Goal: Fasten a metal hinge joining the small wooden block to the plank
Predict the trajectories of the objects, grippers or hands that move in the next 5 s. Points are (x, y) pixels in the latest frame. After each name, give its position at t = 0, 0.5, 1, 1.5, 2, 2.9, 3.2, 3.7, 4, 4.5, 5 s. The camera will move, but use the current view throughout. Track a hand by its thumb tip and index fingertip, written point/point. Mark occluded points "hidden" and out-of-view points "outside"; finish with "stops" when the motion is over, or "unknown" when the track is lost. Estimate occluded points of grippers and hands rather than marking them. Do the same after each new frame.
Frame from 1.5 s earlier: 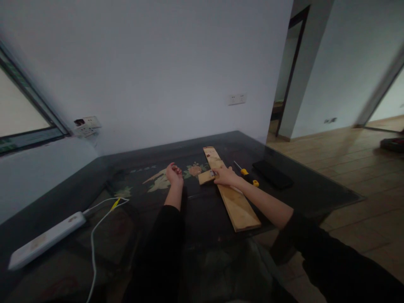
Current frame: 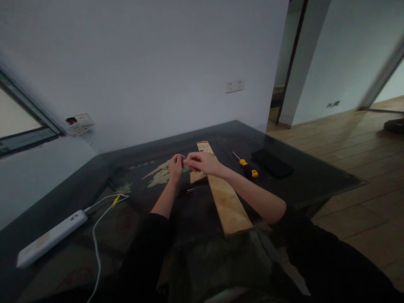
right hand: (184, 165)/(190, 170) (210, 160)/(210, 156) (204, 164)/(204, 161) (201, 167)/(201, 165) stops

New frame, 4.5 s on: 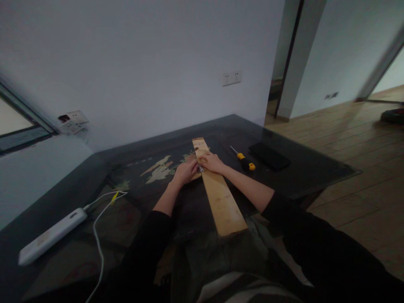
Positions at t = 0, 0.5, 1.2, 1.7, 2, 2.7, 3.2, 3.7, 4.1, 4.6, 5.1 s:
left hand: (198, 165)/(197, 166) (197, 165)/(197, 165) (198, 166)/(196, 166) (197, 164)/(196, 166) (196, 163)/(195, 167) (200, 178)/(196, 164) stops

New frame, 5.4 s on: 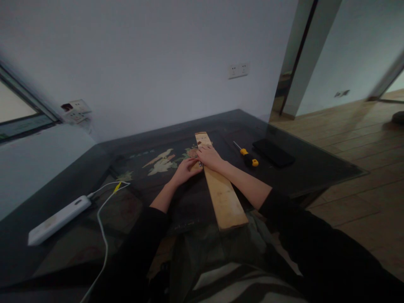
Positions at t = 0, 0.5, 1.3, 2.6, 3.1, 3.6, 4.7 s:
left hand: (201, 170)/(200, 161) (201, 170)/(201, 161) (202, 171)/(200, 160) (170, 163)/(173, 160) unknown

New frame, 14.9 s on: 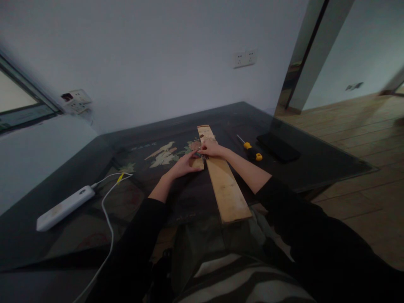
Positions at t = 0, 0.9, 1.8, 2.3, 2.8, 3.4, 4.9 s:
left hand: (201, 170)/(200, 150) (203, 160)/(203, 157) (200, 153)/(199, 153) (171, 150)/(171, 149) (159, 162)/(159, 160) (157, 158)/(158, 157) (205, 152)/(203, 155)
right hand: (198, 152)/(203, 155) (198, 154)/(202, 154) (199, 153)/(201, 154) (198, 152)/(201, 152) (202, 150)/(203, 151) (210, 151)/(209, 150) (215, 147)/(215, 144)

